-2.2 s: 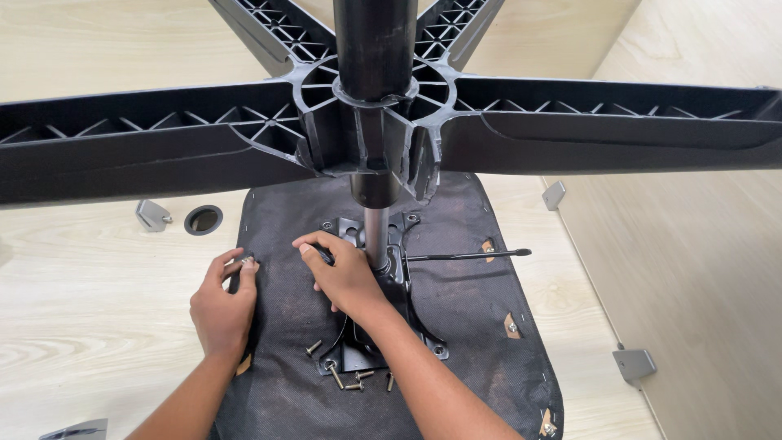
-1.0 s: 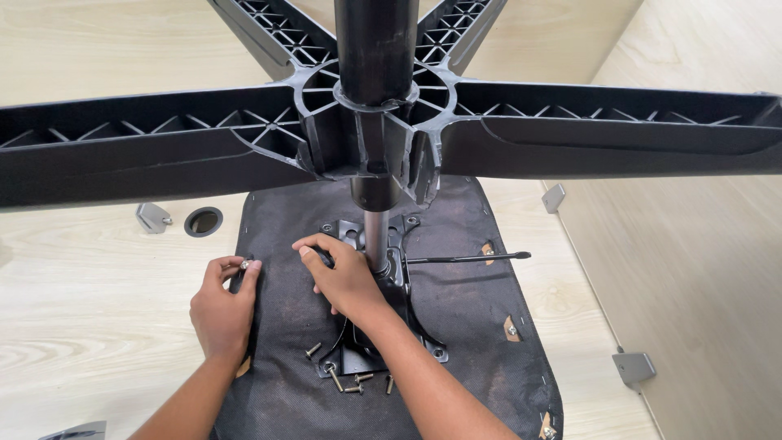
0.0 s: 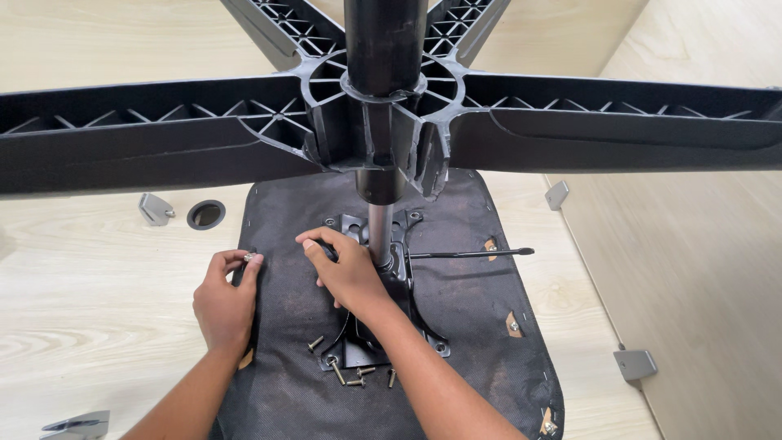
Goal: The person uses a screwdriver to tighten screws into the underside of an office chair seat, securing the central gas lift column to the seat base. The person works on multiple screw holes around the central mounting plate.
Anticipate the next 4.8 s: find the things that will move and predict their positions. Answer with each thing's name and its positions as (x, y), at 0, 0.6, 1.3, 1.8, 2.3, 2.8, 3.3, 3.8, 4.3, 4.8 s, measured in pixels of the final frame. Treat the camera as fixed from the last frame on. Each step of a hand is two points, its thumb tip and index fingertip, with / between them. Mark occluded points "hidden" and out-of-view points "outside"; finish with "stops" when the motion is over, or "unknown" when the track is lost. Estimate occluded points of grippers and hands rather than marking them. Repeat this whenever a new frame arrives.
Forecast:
black-handled screwdriver: (329, 252) (328, 252) (328, 253) (329, 251) (325, 254) (322, 264) (370, 243) (461, 248) (470, 231) (499, 227)
silver screw: (249, 257) (249, 257) (249, 258) (248, 254) (270, 249) (296, 282) (326, 320) (317, 329) stops
left hand: (256, 257)/(246, 259) (256, 259)/(243, 260) (260, 262)/(237, 261) (254, 255)/(243, 254) (276, 268)/(274, 259) (319, 322)/(320, 313) (327, 331)/(324, 312) (430, 321)/(435, 302) (438, 284)/(437, 271) (407, 271)/(387, 258)
right hand: (306, 245)/(299, 240) (306, 245)/(298, 240) (306, 245)/(298, 239) (307, 244)/(299, 239) (298, 253)/(297, 240) (300, 274)/(301, 250) (353, 236)/(349, 218) (445, 204)/(450, 180) (445, 211)/(467, 190) (490, 209)/(501, 200)

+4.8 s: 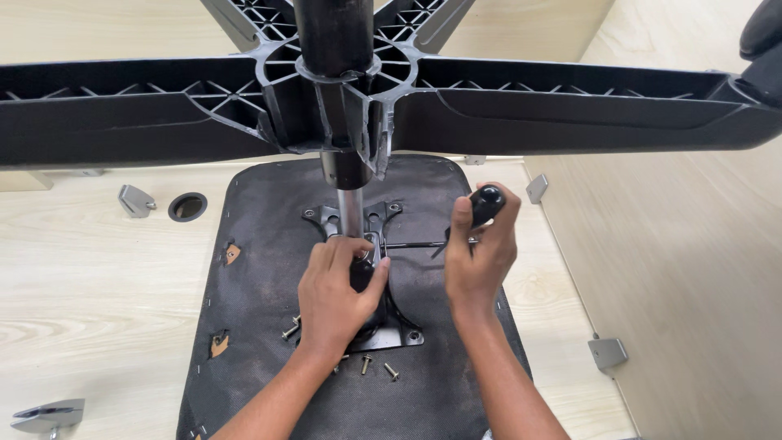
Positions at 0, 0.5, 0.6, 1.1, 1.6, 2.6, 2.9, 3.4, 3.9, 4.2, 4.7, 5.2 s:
black-handled screwdriver: (473, 218) (518, 201) (516, 201) (508, 214) (507, 203) (490, 189) (494, 198) (490, 193) (503, 199) (503, 201) (508, 200) (497, 191)
left hand: (385, 262)/(366, 249) (381, 280)/(335, 234) stops
right hand: (463, 199)/(476, 192) (528, 179)/(534, 181) (515, 179)/(525, 181) (519, 192)/(535, 190) (506, 177)/(524, 181) (482, 185)/(499, 163) (477, 183)/(502, 166) (473, 184)/(493, 165) (493, 188)/(515, 168) (513, 186)/(530, 160) (517, 184)/(537, 161) (496, 176)/(505, 159)

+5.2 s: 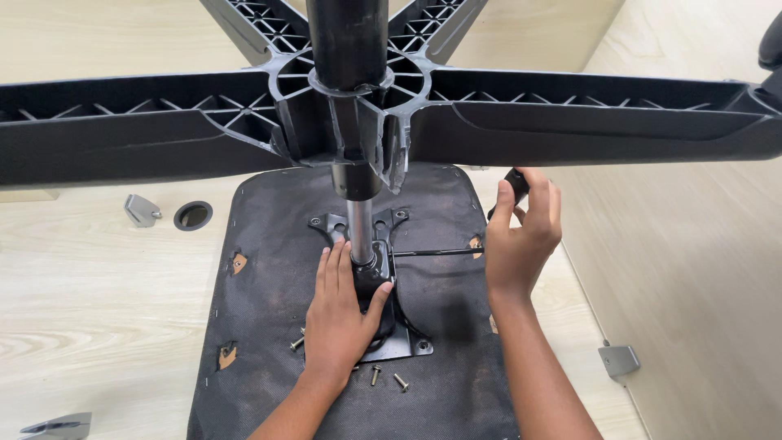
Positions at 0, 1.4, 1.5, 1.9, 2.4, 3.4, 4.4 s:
right hand: (505, 182)/(515, 165) (487, 192)/(506, 177) (487, 189)/(505, 174) (492, 183)/(507, 174) (501, 182)/(527, 172) (507, 194)/(526, 175) (523, 195)/(536, 168)

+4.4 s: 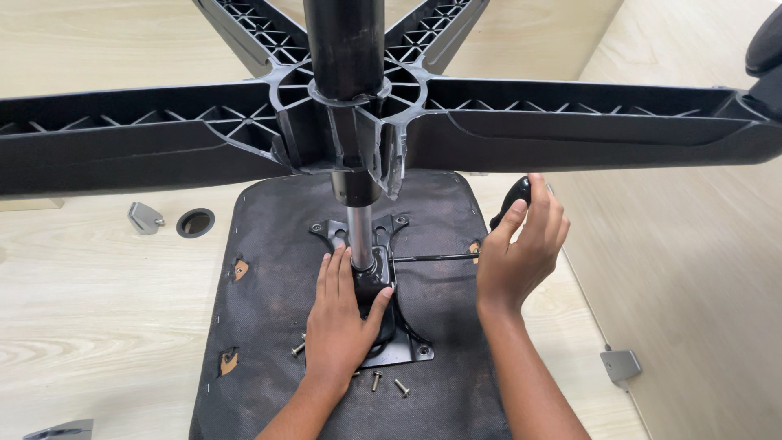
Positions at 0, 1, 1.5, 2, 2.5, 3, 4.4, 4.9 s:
right hand: (521, 199)/(533, 173) (518, 204)/(536, 178) (502, 198)/(517, 179) (486, 197)/(510, 183) (505, 193)/(525, 182) (508, 193)/(528, 185) (498, 199)/(519, 177) (506, 202)/(523, 179)

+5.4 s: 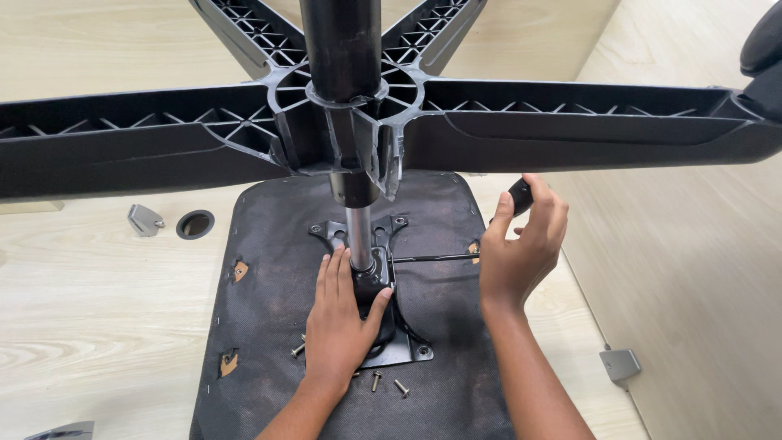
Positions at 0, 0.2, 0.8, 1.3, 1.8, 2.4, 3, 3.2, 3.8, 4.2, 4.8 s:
right hand: (507, 194)/(526, 176) (506, 197)/(529, 180) (516, 200)/(540, 172) (510, 198)/(530, 180) (511, 194)/(530, 173) (517, 197)/(542, 172) (492, 197)/(519, 178) (510, 199)/(529, 171) (516, 192)/(538, 169) (514, 195)/(541, 168) (502, 193)/(534, 178)

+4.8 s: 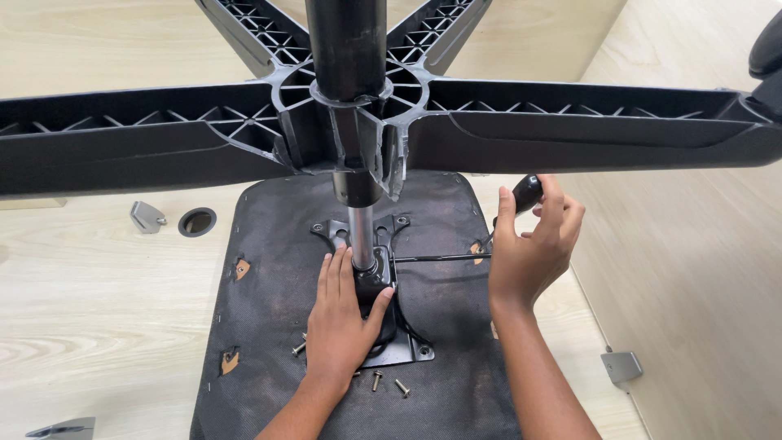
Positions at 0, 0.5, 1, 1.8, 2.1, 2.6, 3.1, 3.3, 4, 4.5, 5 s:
right hand: (506, 193)/(538, 178) (508, 193)/(535, 175) (510, 190)/(538, 173) (508, 193)/(536, 178) (530, 195)/(549, 170) (521, 189)/(543, 174) (508, 191)/(537, 173) (521, 190)/(539, 171) (518, 193)/(545, 176) (515, 188)/(535, 181) (516, 186)/(535, 174)

